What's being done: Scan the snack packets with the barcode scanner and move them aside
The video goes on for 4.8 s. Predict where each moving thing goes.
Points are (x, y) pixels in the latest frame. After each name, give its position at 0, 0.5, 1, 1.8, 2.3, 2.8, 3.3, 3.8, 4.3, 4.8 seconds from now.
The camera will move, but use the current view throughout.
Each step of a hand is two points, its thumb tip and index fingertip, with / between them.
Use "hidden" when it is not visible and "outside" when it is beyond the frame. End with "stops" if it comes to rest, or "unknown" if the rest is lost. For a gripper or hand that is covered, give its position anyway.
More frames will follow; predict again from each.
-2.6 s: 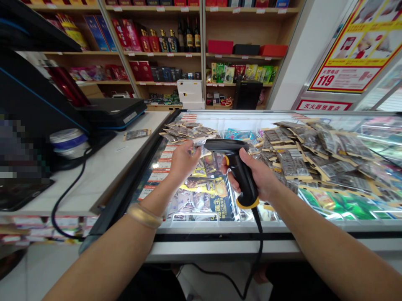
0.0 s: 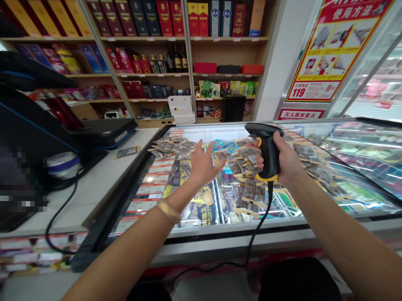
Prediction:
black and yellow barcode scanner: (268, 149) (196, 154) (174, 164) (213, 183) (218, 186) (257, 171) (317, 171) (291, 161) (209, 144) (200, 150)
brown snack packet: (127, 151) (134, 152) (134, 154) (188, 157) (189, 162) (213, 150) (255, 149) hidden hidden hidden
small pile of brown snack packets: (173, 148) (173, 148) (173, 148) (173, 148) (173, 148) (173, 148) (173, 148) (173, 148) (181, 149) (181, 154)
left hand: (223, 160)/(212, 143) (135, 150)/(131, 144) (139, 158)/(131, 156) (189, 153)/(190, 153) (188, 157)/(189, 156) (209, 145)/(203, 136) (250, 148)/(245, 137) (231, 145)/(230, 135) (171, 135)/(172, 131) (180, 143)/(181, 141)
right hand: (272, 129)/(257, 144) (193, 137)/(183, 149) (172, 149)/(164, 159) (212, 168)/(208, 181) (215, 170)/(212, 186) (263, 154)/(245, 167) (331, 154)/(302, 163) (300, 144)/(277, 156) (208, 132)/(201, 142) (197, 139)/(194, 148)

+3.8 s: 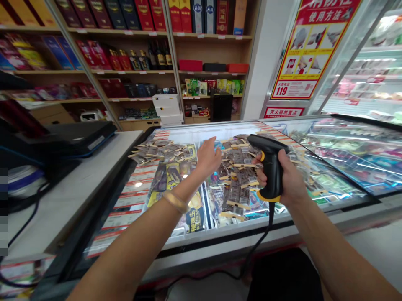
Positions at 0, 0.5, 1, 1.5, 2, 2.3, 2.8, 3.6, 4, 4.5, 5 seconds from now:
black and yellow barcode scanner: (271, 165) (193, 148) (186, 154) (190, 175) (210, 175) (214, 178) (214, 186) (216, 182) (263, 162) (310, 160) (302, 158)
brown snack packet: hidden hidden hidden (160, 164) (151, 147) (161, 165) (176, 168) (186, 171) (212, 151) (252, 141) (251, 142)
small pile of brown snack packets: (160, 152) (166, 153) (167, 158) (163, 181) (143, 180) stops
left hand: (216, 148)/(215, 137) (155, 139)/(155, 135) (165, 147)/(166, 144) (162, 170)/(164, 162) (156, 147)/(153, 142) (156, 147)/(167, 154) (176, 156)/(182, 159) (193, 171)/(193, 168) (216, 144)/(211, 141) (250, 135)/(242, 127) (244, 133)/(240, 125)
right hand: (279, 148)/(259, 159) (192, 135)/(185, 147) (182, 143)/(179, 152) (185, 161)/(178, 172) (210, 159)/(195, 173) (216, 161)/(201, 175) (215, 170)/(200, 182) (216, 165)/(205, 179) (273, 144)/(252, 156) (327, 141)/(300, 150) (317, 140)/(293, 151)

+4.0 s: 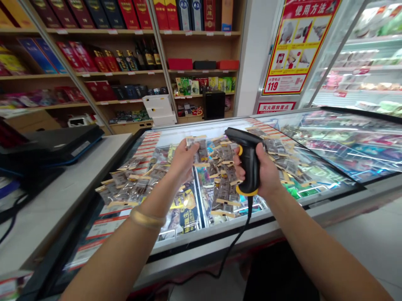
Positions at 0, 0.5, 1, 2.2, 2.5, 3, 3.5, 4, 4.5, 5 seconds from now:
black and yellow barcode scanner: (249, 159) (296, 153) (288, 152) (201, 171) (202, 172) (200, 173) (199, 174) (220, 172) (290, 191) (289, 193)
brown snack packet: (199, 150) (241, 138) (240, 139) hidden hidden hidden hidden hidden hidden hidden
brown snack packet: hidden hidden hidden (166, 173) (162, 165) (158, 160) (167, 163) (182, 162) (253, 184) (257, 192)
left hand: (202, 143)/(199, 140) (239, 132)/(231, 124) (233, 130)/(228, 123) (163, 183)/(162, 170) (170, 171)/(158, 160) (171, 167)/(164, 162) (175, 170)/(171, 166) (185, 169)/(179, 156) (248, 188)/(252, 180) (250, 190)/(252, 178)
right hand: (257, 140)/(237, 153) (311, 134)/(286, 144) (301, 133)/(279, 145) (201, 153)/(192, 167) (202, 154)/(192, 168) (201, 155)/(191, 170) (200, 157)/(191, 172) (227, 155)/(210, 167) (303, 180)/(278, 184) (304, 183)/(278, 186)

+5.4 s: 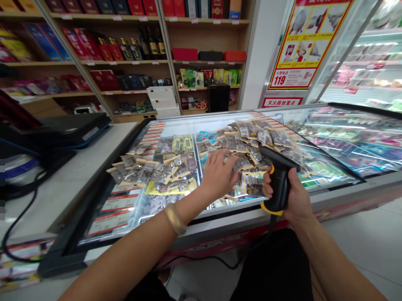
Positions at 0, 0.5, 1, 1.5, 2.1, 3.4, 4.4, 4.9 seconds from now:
black and yellow barcode scanner: (279, 177) (199, 153) (200, 157) (193, 165) (192, 165) (289, 176) (183, 170) (192, 168)
brown snack packet: hidden (167, 171) (163, 157) (167, 154) (168, 154) (254, 162) hidden hidden
brown snack packet: hidden hidden hidden (140, 202) (140, 202) (140, 202) (143, 201) (140, 157)
left hand: (233, 169)/(236, 158) (163, 184)/(168, 168) (166, 164)/(165, 159) (163, 155)/(157, 154) (166, 156)/(159, 154) (257, 166)/(255, 161) (143, 214)/(147, 186) (152, 155)/(140, 156)
right hand: (291, 167)/(268, 171) (199, 133)/(190, 150) (202, 140)/(193, 154) (194, 149)/(185, 163) (192, 149)/(185, 164) (303, 165)/(278, 169) (178, 154)/(178, 168) (193, 151)/(186, 163)

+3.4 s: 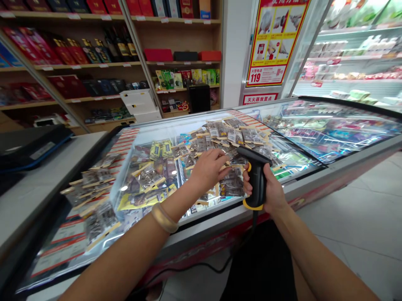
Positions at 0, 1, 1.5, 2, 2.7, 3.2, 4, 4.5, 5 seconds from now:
black and yellow barcode scanner: (256, 175) (144, 184) (157, 179) (154, 181) (177, 165) (253, 165) (237, 162) (164, 169) (163, 174)
brown snack packet: (100, 222) (106, 223) (95, 174) (112, 173) (133, 158) (226, 158) hidden hidden hidden
brown snack packet: hidden hidden hidden hidden hidden hidden hidden (148, 172) (134, 163)
left hand: (229, 167)/(228, 162) (110, 237)/(113, 204) (114, 169)/(100, 172) (127, 173)/(118, 169) (139, 158)/(130, 150) (224, 164)/(228, 154) (174, 157)/(174, 149) (154, 178)/(143, 172) (134, 165)/(126, 165)
right hand: (266, 163)/(246, 169) (135, 168)/(141, 181) (154, 162)/(151, 175) (150, 163)/(149, 178) (180, 145)/(167, 161) (263, 151)/(245, 160) (247, 152)/(229, 158) (162, 152)/(160, 166) (163, 156)/(157, 172)

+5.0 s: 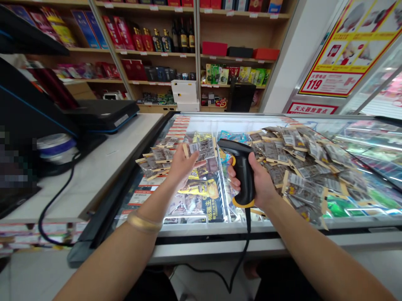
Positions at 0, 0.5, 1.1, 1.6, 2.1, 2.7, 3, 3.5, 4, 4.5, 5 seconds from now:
black and yellow barcode scanner: (242, 169) (242, 168) (324, 166) (341, 180) (343, 178) (343, 171) (257, 160) (229, 162) (225, 170) (224, 174) (298, 160)
brown snack packet: (201, 149) (202, 150) (252, 149) (280, 163) (282, 163) hidden hidden hidden hidden hidden hidden
brown snack packet: hidden hidden hidden hidden hidden hidden hidden (168, 143) (183, 142) (186, 140) (235, 127)
left hand: (202, 151)/(193, 149) (203, 152)/(194, 149) (246, 148)/(241, 134) (289, 179)/(287, 156) (291, 176)/(287, 150) (255, 158)/(248, 134) (174, 138)/(166, 126) (173, 143)/(166, 141) (180, 144)/(182, 141) (183, 144)/(185, 141) (230, 128)/(229, 119)
right hand: (250, 151)/(232, 165) (250, 150)/(234, 165) (351, 150)/(307, 158) (369, 170)/(327, 174) (370, 169)/(328, 171) (380, 163)/(322, 163) (273, 146)/(245, 154) (236, 148)/(222, 158) (225, 158)/(216, 169) (225, 158)/(214, 172) (319, 143)/(278, 152)

